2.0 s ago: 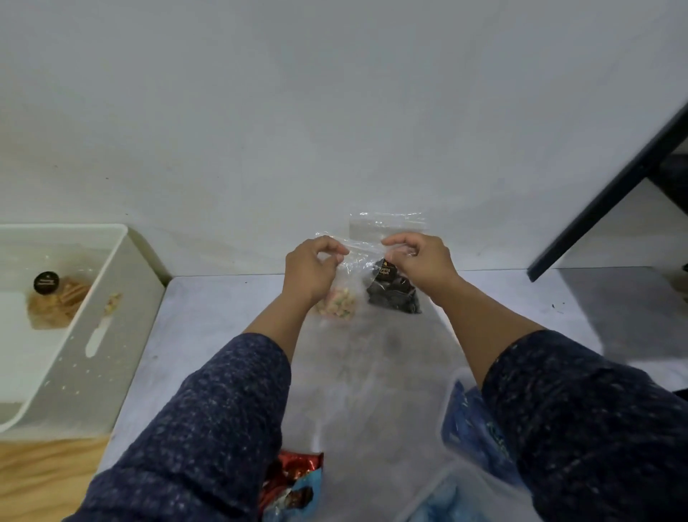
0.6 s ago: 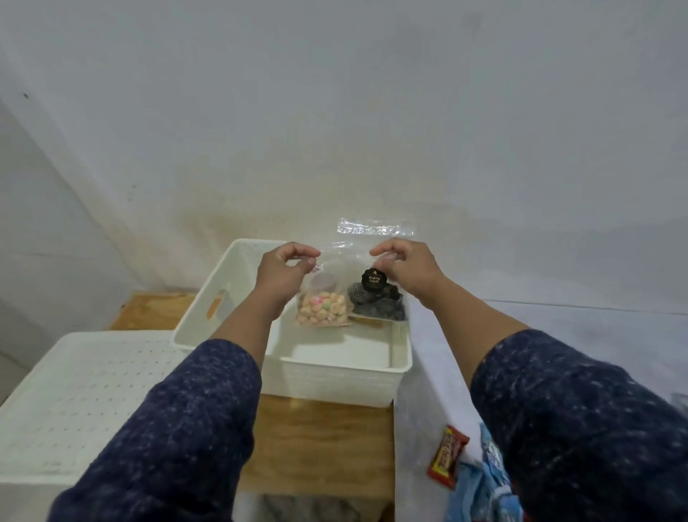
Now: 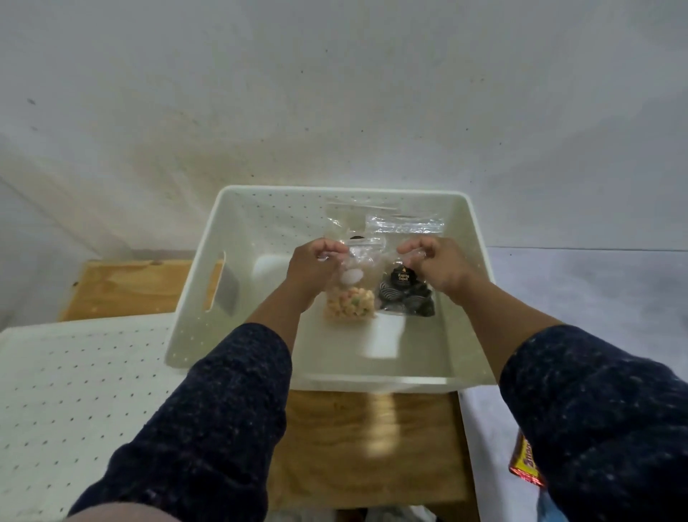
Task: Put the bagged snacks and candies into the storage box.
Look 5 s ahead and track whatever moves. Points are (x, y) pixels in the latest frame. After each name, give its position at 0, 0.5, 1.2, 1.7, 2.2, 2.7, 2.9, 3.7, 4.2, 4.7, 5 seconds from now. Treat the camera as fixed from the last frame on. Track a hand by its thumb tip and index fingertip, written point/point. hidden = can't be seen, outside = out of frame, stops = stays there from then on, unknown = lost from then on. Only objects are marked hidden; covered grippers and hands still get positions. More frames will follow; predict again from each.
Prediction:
left hand: (342, 257)/(350, 251) (361, 230)/(344, 200) (557, 203)/(529, 132) outside outside outside outside outside outside outside outside
right hand: (405, 261)/(399, 252) (415, 244)/(414, 219) (607, 249)/(632, 179) outside outside outside outside outside outside outside outside

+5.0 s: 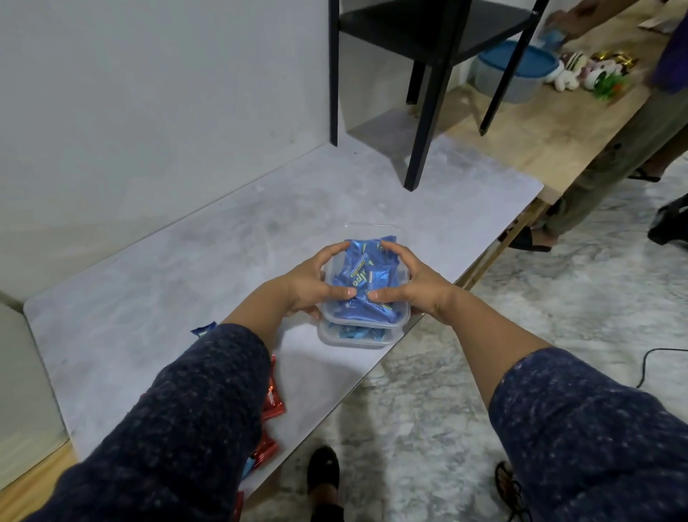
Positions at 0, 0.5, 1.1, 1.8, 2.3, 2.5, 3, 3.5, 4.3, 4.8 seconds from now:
clear container of dark blue packets: (365, 280) (209, 237) outside outside outside outside outside stops
clear container of light blue packets: (359, 333) (223, 317) outside outside outside outside outside stops
handful of red candies: (263, 443) (263, 443) (263, 443) (263, 443) (263, 443) (263, 443) (263, 443) (263, 443) (263, 443) (244, 410)
left hand: (356, 295)/(353, 247) (169, 282)/(150, 189) unknown
right hand: (368, 297)/(377, 245) (189, 279)/(199, 178) unknown

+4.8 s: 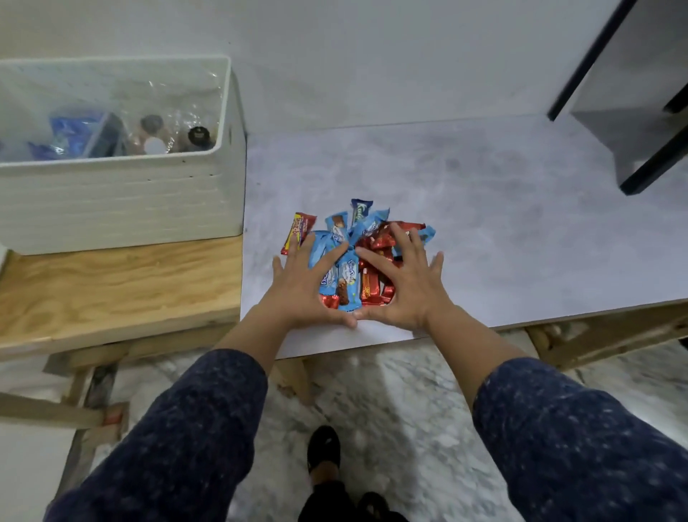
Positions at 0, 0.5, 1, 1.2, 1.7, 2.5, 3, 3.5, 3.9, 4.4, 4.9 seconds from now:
handful of mostly light blue candies: (338, 274) (340, 261) (343, 232) (314, 166) (126, 95) (174, 176) stops
handful of red candies: (376, 280) (378, 266) (391, 244) (369, 166) (136, 95) (142, 150) stops
handful of blue and red-yellow candies: (344, 222) (344, 222) (344, 222) (344, 222) (344, 222) (344, 222) (344, 222) (344, 222) (336, 203) (338, 172) (337, 171)
handful of red and light blue candies: (389, 231) (389, 231) (389, 231) (389, 231) (389, 231) (389, 231) (389, 231) (389, 231) (382, 187) (369, 183) (365, 193)
left hand: (360, 321)/(345, 239) (350, 280)/(334, 270) (348, 250)/(337, 248) (310, 174)/(299, 177) (71, 76)/(75, 72) (124, 95)/(113, 45) (274, 175)/(257, 116) (365, 265)/(338, 217) (363, 223)/(349, 187) (352, 193)/(350, 197) (336, 201)/(329, 207)
right hand: (353, 311)/(360, 244) (368, 274)/(372, 261) (381, 249)/(386, 225) (363, 174)/(361, 151) (118, 76)/(129, 60) (144, 108)/(164, 52) (314, 190)/(329, 111) (376, 290)/(402, 221) (357, 254)/(375, 187) (353, 214)/(366, 194) (370, 212)/(372, 208)

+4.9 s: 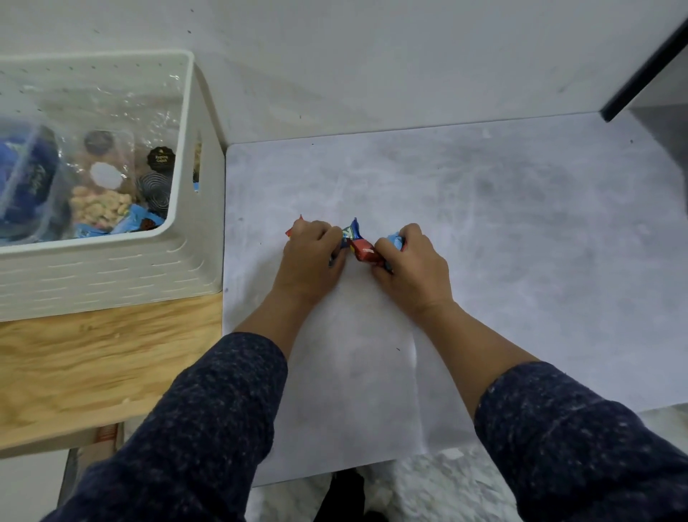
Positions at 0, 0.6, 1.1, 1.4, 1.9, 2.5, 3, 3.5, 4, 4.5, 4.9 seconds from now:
handful of blue and red-yellow candies: (340, 235) hidden outside hidden hidden hidden hidden hidden hidden hidden hidden
handful of red and light blue candies: (376, 249) (347, 179) (49, 116) (80, 221) (80, 221) (80, 221) hidden hidden hidden hidden hidden
left hand: (338, 247)/(329, 256) (243, 195)/(214, 203) outside (33, 178)/(31, 131) outside outside outside outside outside outside outside
right hand: (381, 262)/(384, 254) (361, 207)/(372, 192) (33, 134)/(72, 111) (32, 171)/(67, 119) outside outside outside outside outside outside outside

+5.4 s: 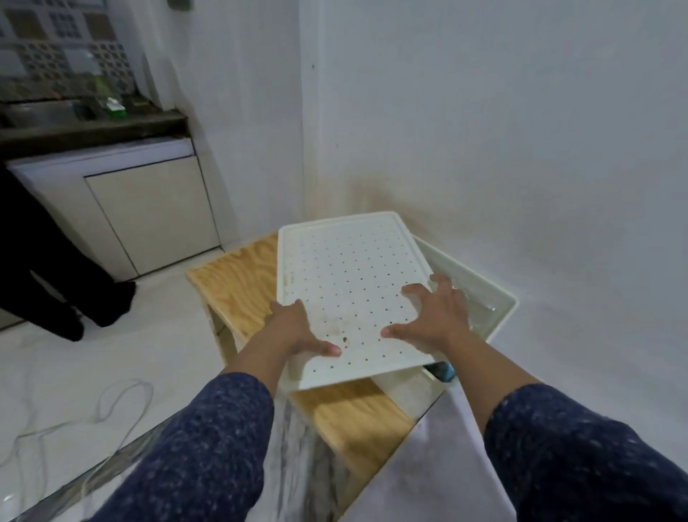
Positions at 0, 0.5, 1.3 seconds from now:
white perforated lid: (353, 291) (379, 301) (410, 287)
left hand: (343, 355)/(297, 311) (394, 363)/(331, 317) (453, 364)/(386, 308)
right hand: (381, 332)/(404, 287) (445, 346)/(461, 320) (467, 336)/(471, 315)

